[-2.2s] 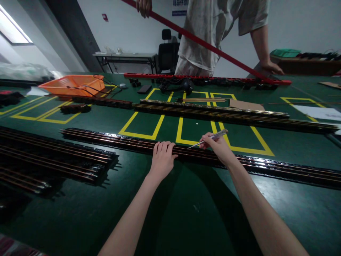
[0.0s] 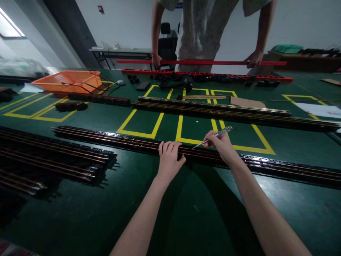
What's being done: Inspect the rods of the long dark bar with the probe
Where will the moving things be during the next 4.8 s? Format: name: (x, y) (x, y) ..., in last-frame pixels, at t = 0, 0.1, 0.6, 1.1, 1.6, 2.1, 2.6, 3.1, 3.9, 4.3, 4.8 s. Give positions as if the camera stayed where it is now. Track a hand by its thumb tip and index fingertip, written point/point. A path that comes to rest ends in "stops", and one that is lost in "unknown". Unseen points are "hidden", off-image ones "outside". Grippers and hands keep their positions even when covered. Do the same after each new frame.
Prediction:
long dark bar with copper rods: (192, 153) (192, 153) (191, 153) (189, 153) (189, 153) (188, 152) (188, 152) (187, 152) (182, 151) (180, 150) (179, 150)
left hand: (182, 153)/(182, 146) (181, 153)/(182, 146) (188, 155)/(184, 146) (193, 157)/(183, 147) (194, 155)/(182, 147) (191, 155)/(183, 147) (191, 154)/(184, 147) (191, 153)/(182, 145) (186, 152)/(181, 145) (183, 151)/(181, 144) (182, 151)/(182, 145)
right hand: (204, 136)/(205, 140) (204, 135)/(205, 140) (205, 135)/(206, 141) (204, 135)/(206, 141) (205, 136)/(206, 141) (206, 136)/(207, 141) (209, 135)/(210, 141) (211, 135)/(212, 140) (209, 135)/(210, 140) (205, 135)/(207, 140) (204, 135)/(205, 140)

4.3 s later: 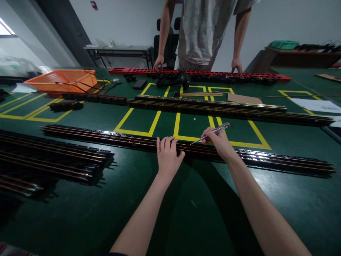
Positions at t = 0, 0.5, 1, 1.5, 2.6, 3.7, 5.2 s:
long dark bar with copper rods: (177, 147) (177, 147) (177, 148) (175, 148) (171, 148) (167, 147) (164, 146)
left hand: (180, 148)/(178, 141) (179, 148)/(179, 142) (181, 149)/(182, 143) (189, 152)/(182, 144) (186, 151)/(181, 144) (178, 150)/(179, 143) (188, 153)/(179, 143)
right hand: (202, 131)/(204, 137) (201, 131)/(202, 137) (200, 132)/(202, 137) (207, 132)/(207, 136) (207, 131)/(208, 136) (199, 132)/(200, 138) (211, 130)/(212, 135)

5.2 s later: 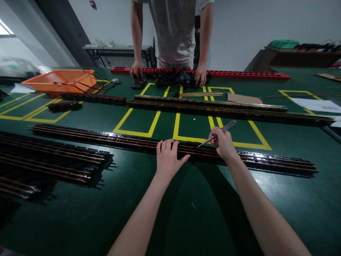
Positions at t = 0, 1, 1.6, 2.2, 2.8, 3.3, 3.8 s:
silver probe tool: (217, 134) (211, 135) (208, 135) (212, 135) (217, 135) (217, 134) (215, 134)
long dark bar with copper rods: (164, 146) (158, 147) (155, 146) (155, 147) (155, 146) (155, 146) (150, 146)
left hand: (188, 153)/(178, 144) (181, 151)/(178, 144) (177, 150)/(180, 145) (186, 154)/(181, 144) (187, 155)/(181, 144) (188, 154)/(180, 143) (186, 153)/(180, 143)
right hand: (212, 131)/(212, 136) (203, 132)/(204, 138) (198, 133)/(200, 140) (203, 133)/(204, 138) (211, 132)/(211, 138) (211, 132)/(211, 137) (207, 132)/(207, 138)

